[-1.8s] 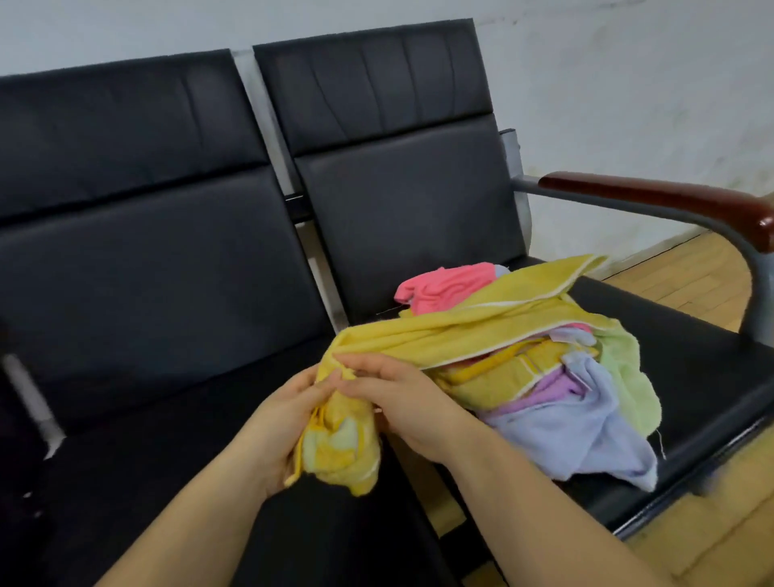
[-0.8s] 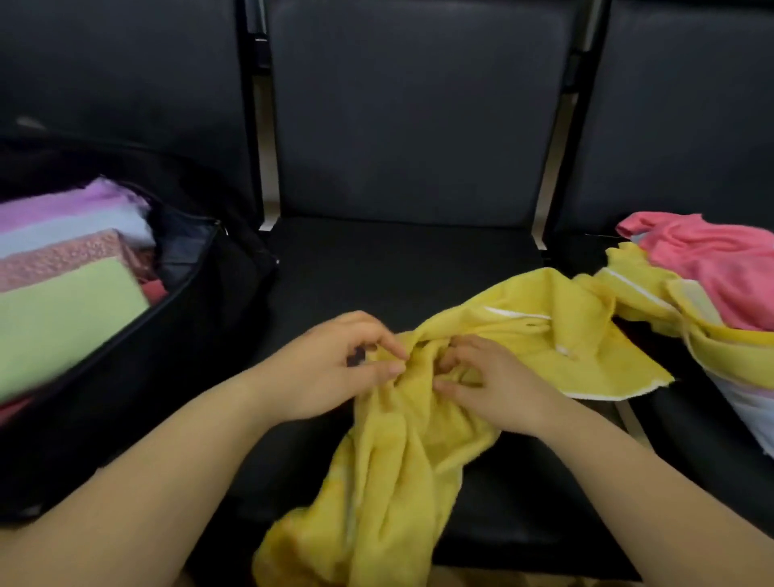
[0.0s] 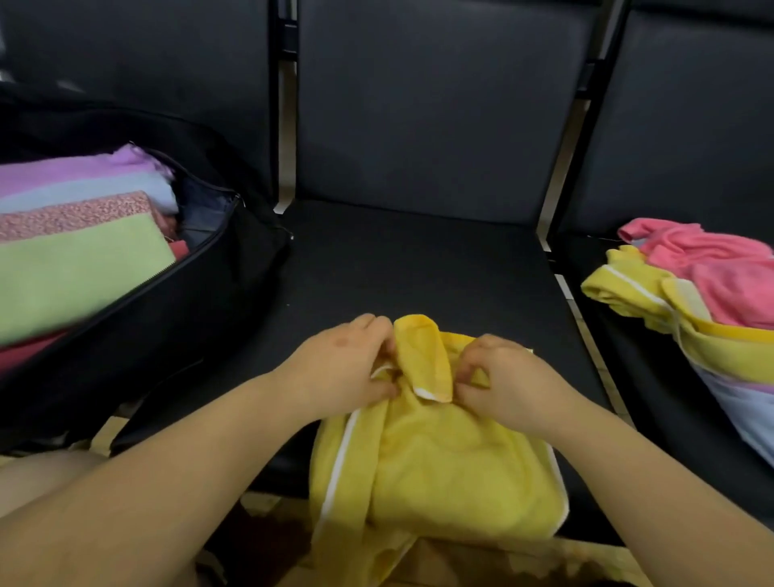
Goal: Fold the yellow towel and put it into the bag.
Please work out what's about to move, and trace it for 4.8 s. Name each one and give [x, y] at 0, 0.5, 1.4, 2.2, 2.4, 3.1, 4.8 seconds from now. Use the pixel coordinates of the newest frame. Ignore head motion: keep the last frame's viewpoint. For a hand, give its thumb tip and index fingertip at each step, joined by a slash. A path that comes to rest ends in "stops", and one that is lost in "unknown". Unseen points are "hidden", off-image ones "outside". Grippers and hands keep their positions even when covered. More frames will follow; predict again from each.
yellow towel: [429, 454] [429, 480] [420, 487] [439, 460] [427, 454] [427, 351] [437, 379]
left hand: [403, 381]/[395, 352] [388, 408]/[395, 384] [289, 313]/[298, 340] [292, 282]/[294, 286] [373, 342]/[334, 295] [392, 268]/[367, 239] [294, 342]/[286, 353]
right hand: [447, 382]/[452, 380] [488, 405]/[504, 402] [619, 446]/[588, 434] [582, 330]/[593, 321] [476, 364]/[528, 312] [473, 279]/[504, 255] [573, 382]/[590, 370]

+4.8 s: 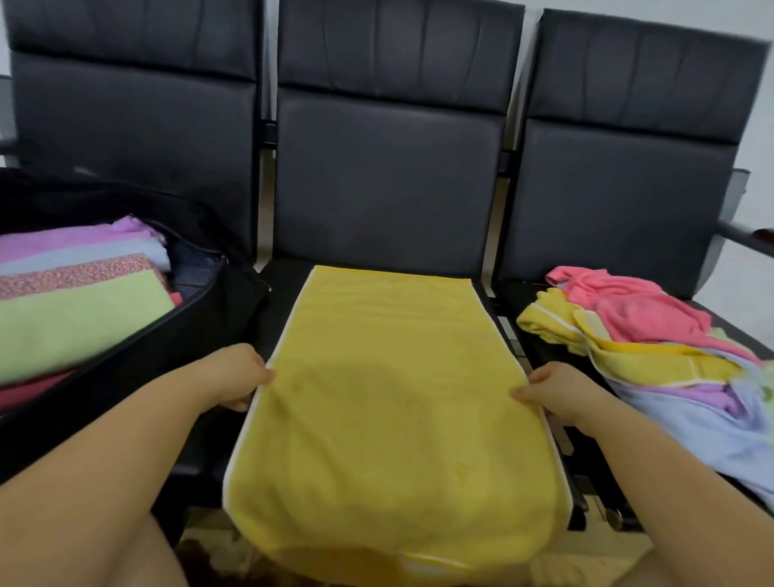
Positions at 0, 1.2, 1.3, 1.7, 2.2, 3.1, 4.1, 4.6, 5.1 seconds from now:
yellow towel: [397, 399] [394, 422] [391, 442] [394, 397] [395, 386] [398, 355] [398, 370] [399, 369] [405, 337]
right hand: [506, 394]/[521, 385] [604, 299]/[576, 300] [587, 310]/[568, 326] [550, 296]/[543, 311] [450, 403]/[469, 355] [504, 429]/[537, 430] [523, 448]/[549, 448] [548, 438]/[534, 439] [601, 301]/[576, 286]

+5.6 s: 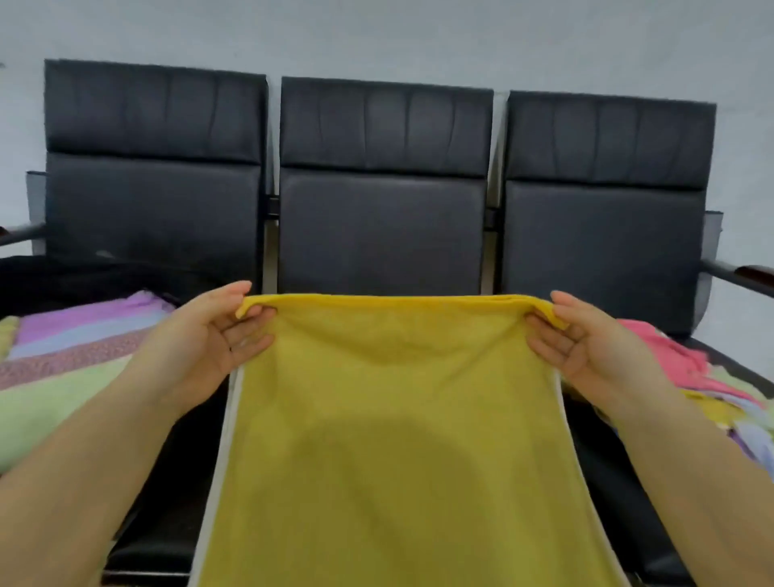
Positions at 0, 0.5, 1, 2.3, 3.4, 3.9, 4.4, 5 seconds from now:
yellow towel: [399, 442] [394, 444] [395, 438] [383, 462] [366, 465] [343, 463] [459, 425] [475, 480]
left hand: [242, 295]/[252, 281] [273, 334]/[281, 318] [281, 369]/[299, 359] [329, 442]/[305, 401] [251, 530]/[268, 493] [279, 457]/[268, 434] [391, 355]/[395, 359] [422, 462]/[436, 428]
right hand: [550, 307]/[547, 292] [504, 343]/[506, 329] [518, 373]/[505, 364] [451, 431]/[470, 401] [248, 507]/[266, 504] [365, 403]/[335, 419] [529, 371]/[506, 374] [518, 457]/[546, 420]

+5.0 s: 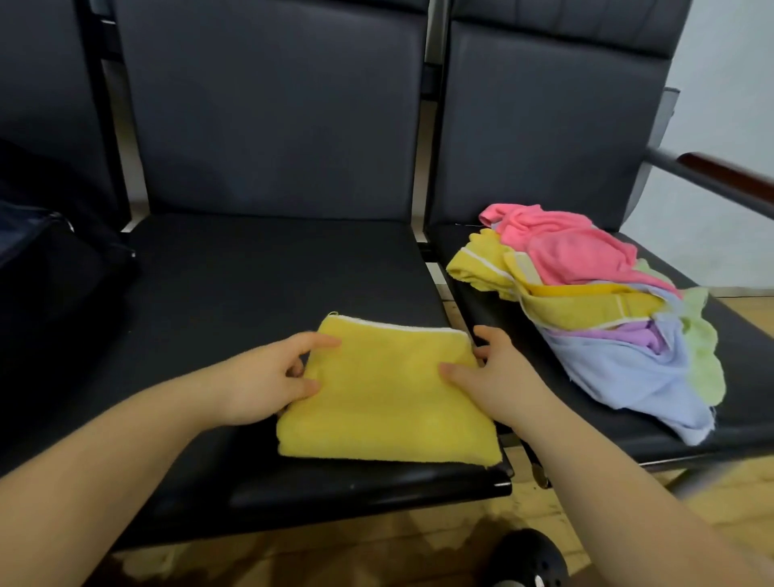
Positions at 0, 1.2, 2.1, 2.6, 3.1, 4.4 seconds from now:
yellow towel: [389, 391] [290, 359] [273, 412] [269, 446] [247, 441] outside
left hand: [325, 378]/[345, 338] [243, 322]/[233, 341] [253, 404]/[252, 381] [268, 416]/[236, 407] [275, 359]/[252, 351] outside
right hand: [438, 363]/[474, 320] [353, 373]/[366, 349] [296, 392]/[327, 385] [235, 483]/[273, 362] [227, 465]/[284, 331] outside

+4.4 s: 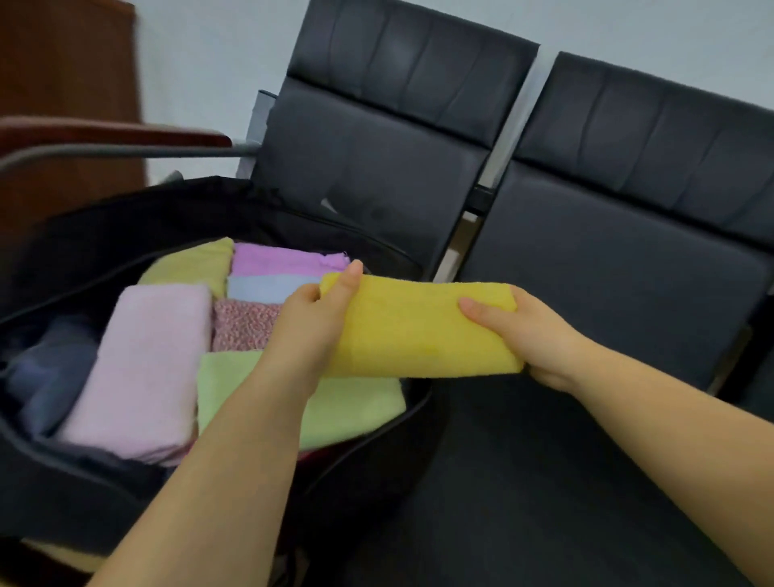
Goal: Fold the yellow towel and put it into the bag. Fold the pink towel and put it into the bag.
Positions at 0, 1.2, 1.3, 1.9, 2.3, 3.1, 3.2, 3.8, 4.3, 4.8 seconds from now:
yellow towel: [421, 328] [297, 288] [298, 285] [301, 277] [300, 268] stops
left hand: [360, 263]/[353, 295] [246, 273]/[237, 247] [261, 269]/[256, 231] [306, 282]/[294, 242] [563, 441]/[549, 401] outside outside outside outside outside
right hand: [453, 300]/[456, 297] [336, 259]/[343, 247] [322, 262]/[327, 263] [327, 302]/[333, 268] [558, 498]/[552, 453] outside outside outside outside outside

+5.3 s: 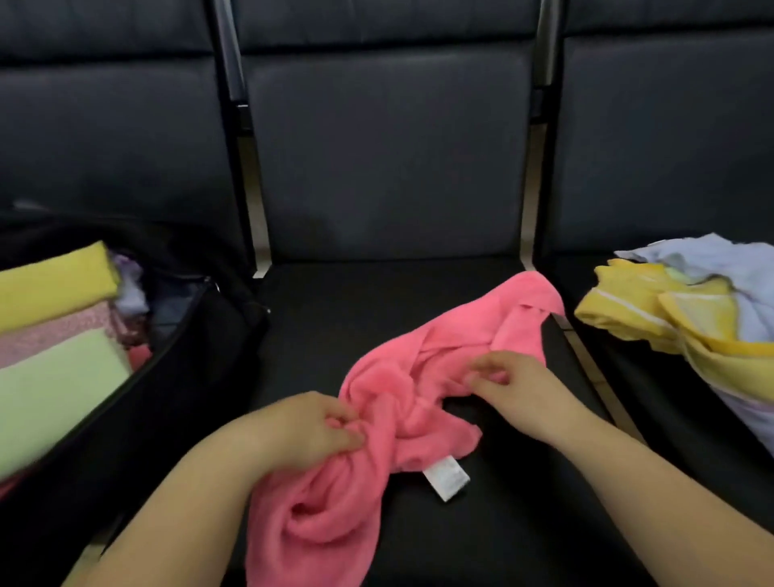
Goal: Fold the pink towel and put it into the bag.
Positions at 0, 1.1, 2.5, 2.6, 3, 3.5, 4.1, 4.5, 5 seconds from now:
pink towel: [393, 418] [426, 501] [442, 529] [438, 553] [453, 471] [446, 465] [438, 396] [442, 383] [431, 409]
left hand: [367, 436]/[369, 429] [427, 488]/[383, 470] unknown
right hand: [464, 377]/[460, 367] [463, 464]/[478, 455] outside/[701, 512] [654, 468]/[699, 497] [612, 350]/[597, 340] [475, 369]/[491, 326] [455, 285]/[467, 273] [466, 281]/[480, 290] [547, 407]/[569, 366]

